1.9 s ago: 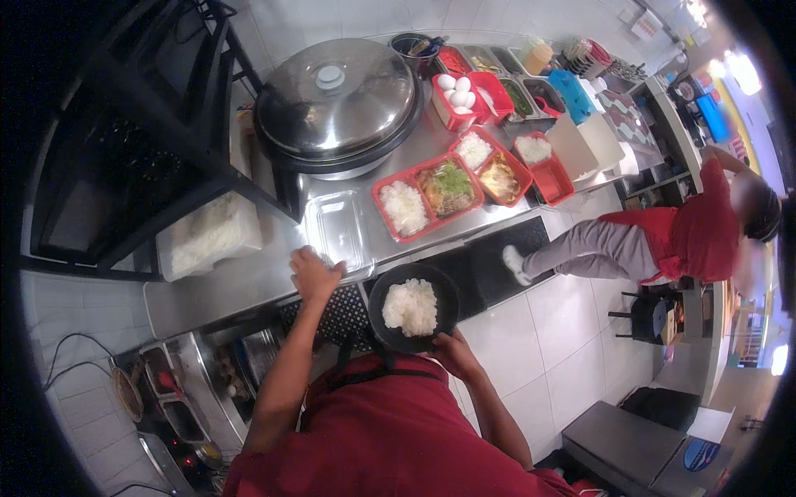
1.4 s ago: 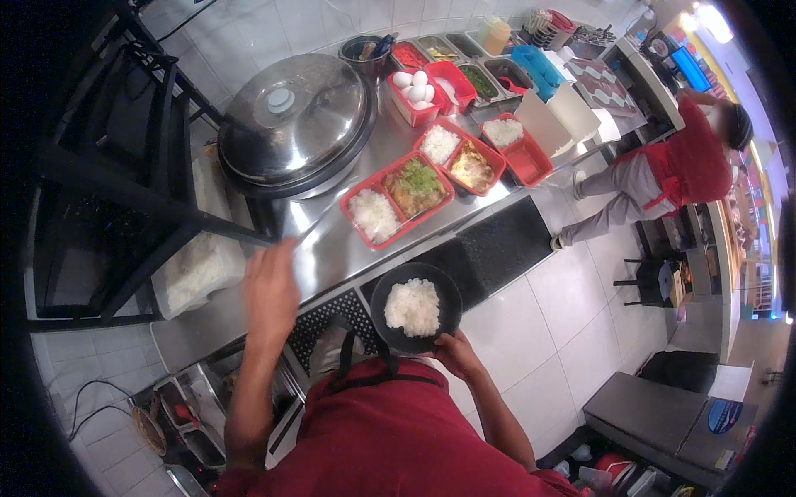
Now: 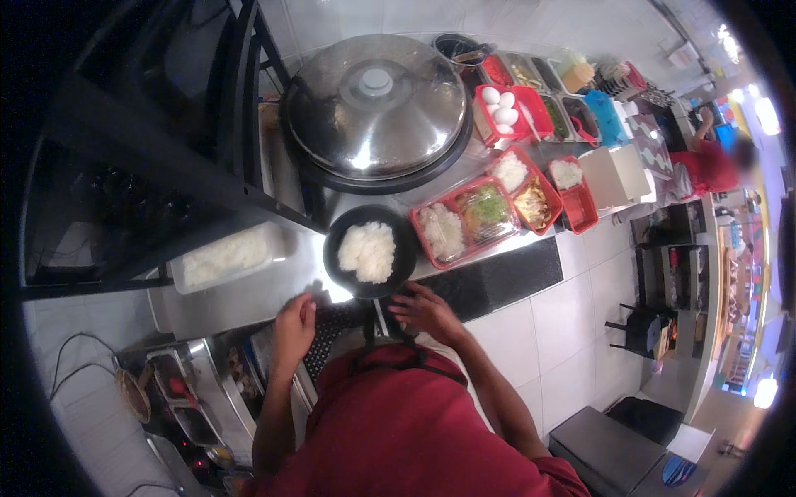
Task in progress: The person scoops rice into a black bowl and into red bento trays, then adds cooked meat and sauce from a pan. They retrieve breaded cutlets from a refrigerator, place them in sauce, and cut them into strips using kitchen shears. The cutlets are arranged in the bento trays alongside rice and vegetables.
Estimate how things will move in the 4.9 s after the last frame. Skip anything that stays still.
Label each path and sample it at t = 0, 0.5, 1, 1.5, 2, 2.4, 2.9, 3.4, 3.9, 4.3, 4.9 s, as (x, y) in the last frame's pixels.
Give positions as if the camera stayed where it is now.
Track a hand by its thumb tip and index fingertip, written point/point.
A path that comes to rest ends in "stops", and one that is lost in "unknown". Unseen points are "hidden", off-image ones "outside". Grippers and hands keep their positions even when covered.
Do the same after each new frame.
white rice paddle: (527, 117) (527, 117) (522, 114) (526, 119) (527, 96) (385, 229) (361, 261) (364, 246) (371, 263) (365, 244) (370, 252)
left hand: (311, 304)/(308, 296) (510, 162)/(509, 150) (520, 138)/(515, 131) (519, 156)/(513, 137) (538, 125)/(531, 117) (376, 279)/(352, 255) (354, 280)/(349, 267) (351, 265)/(347, 262) (360, 273)/(353, 271) (359, 261)/(348, 264) (363, 264)/(352, 267)
right hand: (413, 300)/(406, 283) (544, 274)/(537, 280) (552, 318)/(541, 332) (557, 294)/(547, 306) (556, 264)/(555, 280) (471, 302)/(474, 308) (394, 275)/(390, 282) (388, 272)/(392, 283) (385, 273)/(381, 290) (387, 269)/(381, 291) (385, 268)/(376, 286)

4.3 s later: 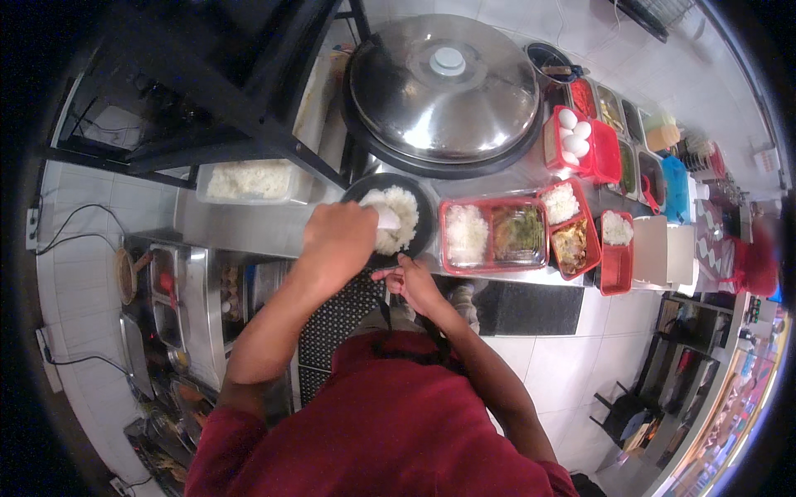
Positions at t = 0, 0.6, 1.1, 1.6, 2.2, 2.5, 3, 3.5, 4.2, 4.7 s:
white rice paddle: (384, 217) (386, 227) (382, 234) (383, 224) (385, 211) (380, 223) (469, 222) (594, 162) (595, 155) (595, 155)
left hand: (373, 232)/(362, 231) (376, 237)/(365, 236) (368, 241)/(355, 239) (364, 244)/(361, 246) (379, 226)/(378, 222) (362, 236)/(357, 232) (446, 283)/(448, 247) (603, 184)/(600, 168) (364, 253)/(360, 252) (381, 274)/(391, 272)
right hand: (401, 252)/(387, 270) (400, 250)/(385, 264) (398, 251)/(382, 263) (397, 251)/(382, 260) (396, 253)/(381, 257) (392, 249)/(376, 250) (473, 292)/(448, 297) (612, 291)/(590, 289) (577, 281)/(558, 283) (564, 287)/(556, 281)

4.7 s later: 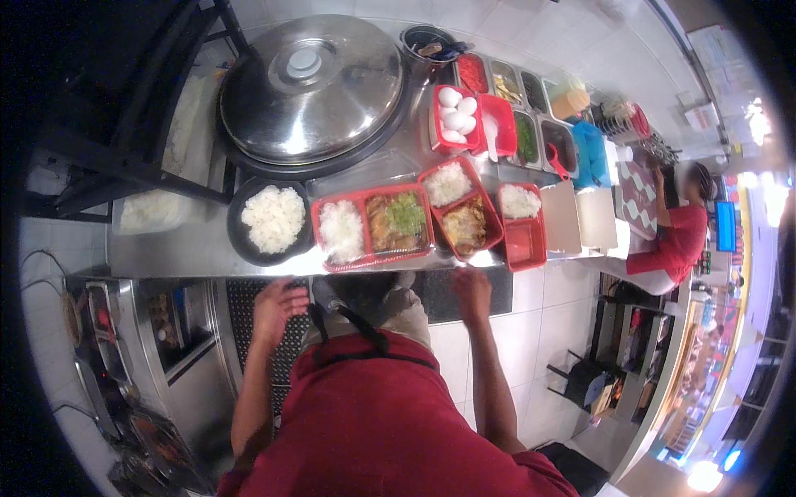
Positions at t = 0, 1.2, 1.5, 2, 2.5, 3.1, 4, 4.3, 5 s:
small metal tongs: hidden hidden hidden (582, 140) (577, 140) (621, 137) (492, 220) (470, 232) (492, 227)
bunch of lettuce leaves: hidden hidden hidden hidden (581, 145) (627, 146) (513, 212) (486, 217) (500, 220)
left hand: (277, 280)/(289, 277) (584, 162)/(589, 163) (583, 178)/(587, 186) (578, 142)/(576, 140) (570, 148)/(566, 143) (620, 138)/(612, 130) (482, 228)/(474, 225) (465, 238)/(457, 239) (491, 237)/(478, 233)
right hand: (468, 268)/(461, 263) (508, 329)/(500, 330) (507, 340)/(500, 342) (533, 324)/(527, 326) (535, 324)/(526, 328) (536, 319)/(528, 321) (500, 319)/(495, 321) (484, 272)/(476, 267) (473, 264)/(461, 266)

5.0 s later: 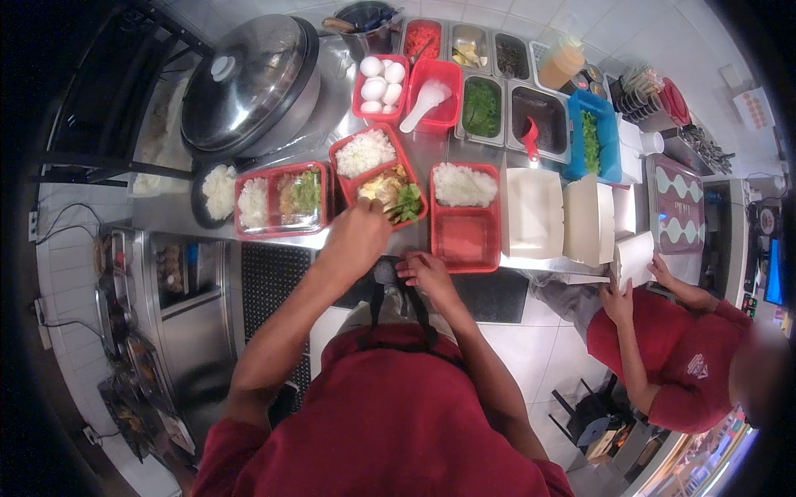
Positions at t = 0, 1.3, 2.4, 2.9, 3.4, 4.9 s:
flat rectangular metal tray: hidden (103, 316) (103, 316) (96, 313) (70, 277) (99, 314)
left hand: (386, 221)/(375, 216) (445, 168)/(439, 148) (127, 370)/(127, 369) (111, 338)/(114, 337) (85, 299)/(86, 295) (114, 276)/(116, 270)
right hand: (410, 256)/(401, 256) (421, 306)/(412, 305) (110, 277)/(112, 272) (104, 269)/(106, 269) (80, 217)/(82, 216) (157, 241)/(163, 241)

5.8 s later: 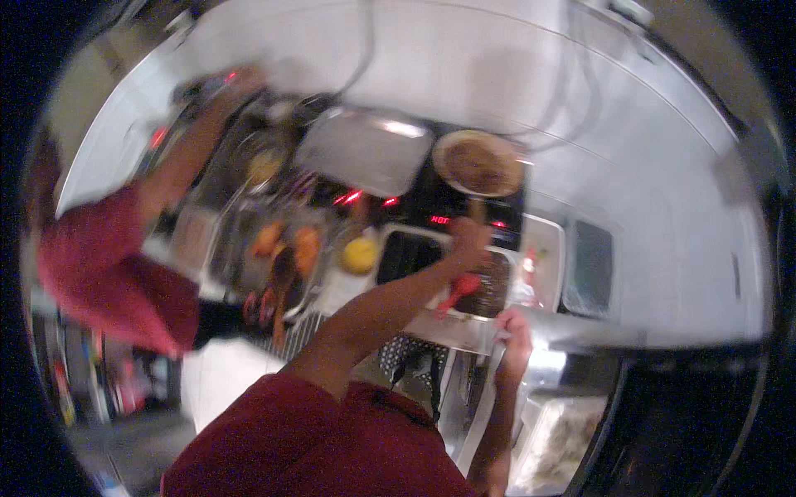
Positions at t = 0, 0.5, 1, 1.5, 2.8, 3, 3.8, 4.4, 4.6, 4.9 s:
frying pan with wooden handle: (478, 164) (518, 218) (460, 413) outside outside outside outside stops
dark wooden spoon: (284, 273) (284, 273) (278, 266) (256, 268) outside outside outside outside outside outside
left hand: (491, 236)/(483, 241) (469, 327)/(466, 303) (277, 273)/(275, 265) (269, 298)/(282, 287) outside outside outside outside outside outside
right hand: (514, 320)/(503, 314) (490, 297)/(478, 287) (378, 435)/(367, 434) outside outside stops

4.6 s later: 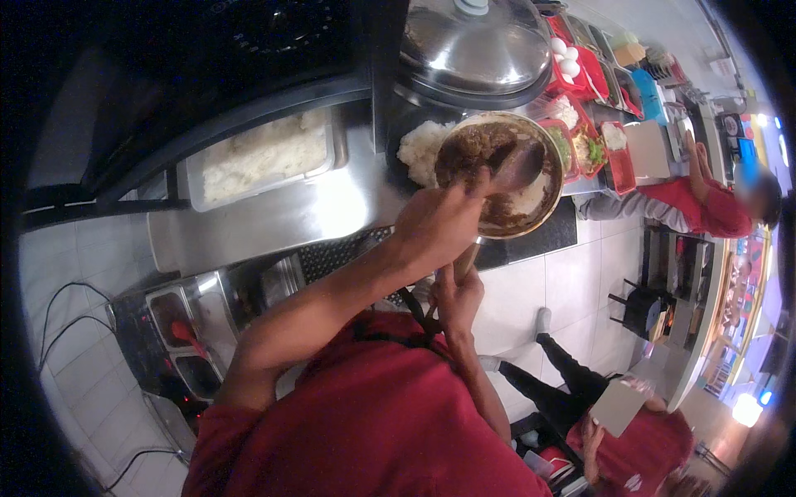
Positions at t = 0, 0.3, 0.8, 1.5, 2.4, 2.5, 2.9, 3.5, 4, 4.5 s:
frying pan with wooden handle: (498, 175) (497, 178) (491, 167) (500, 169) (498, 176) (501, 176) (511, 180) (523, 182) (514, 177) (505, 185)
dark wooden spoon: (516, 169) (462, 154) (447, 165) (470, 197) (438, 155) (458, 163) (432, 151) (443, 162) (521, 219) (483, 222)
left hand: (466, 204)/(467, 173) (434, 199)/(434, 165) (408, 210)/(417, 177) (428, 216)/(432, 199) (404, 199)/(412, 172) (412, 206)/(422, 179) (388, 203)/(391, 178) (398, 191)/(406, 169) (473, 240)/(478, 220) (439, 222)/(426, 215)
right hand: (446, 257)/(445, 270) (447, 257)/(443, 267) (440, 247)/(439, 252) (444, 245)/(444, 252) (445, 254)/(443, 263) (445, 255)/(443, 264) (454, 258)/(452, 268) (465, 260)/(462, 273) (461, 261)/(460, 269) (459, 270)/(458, 278)

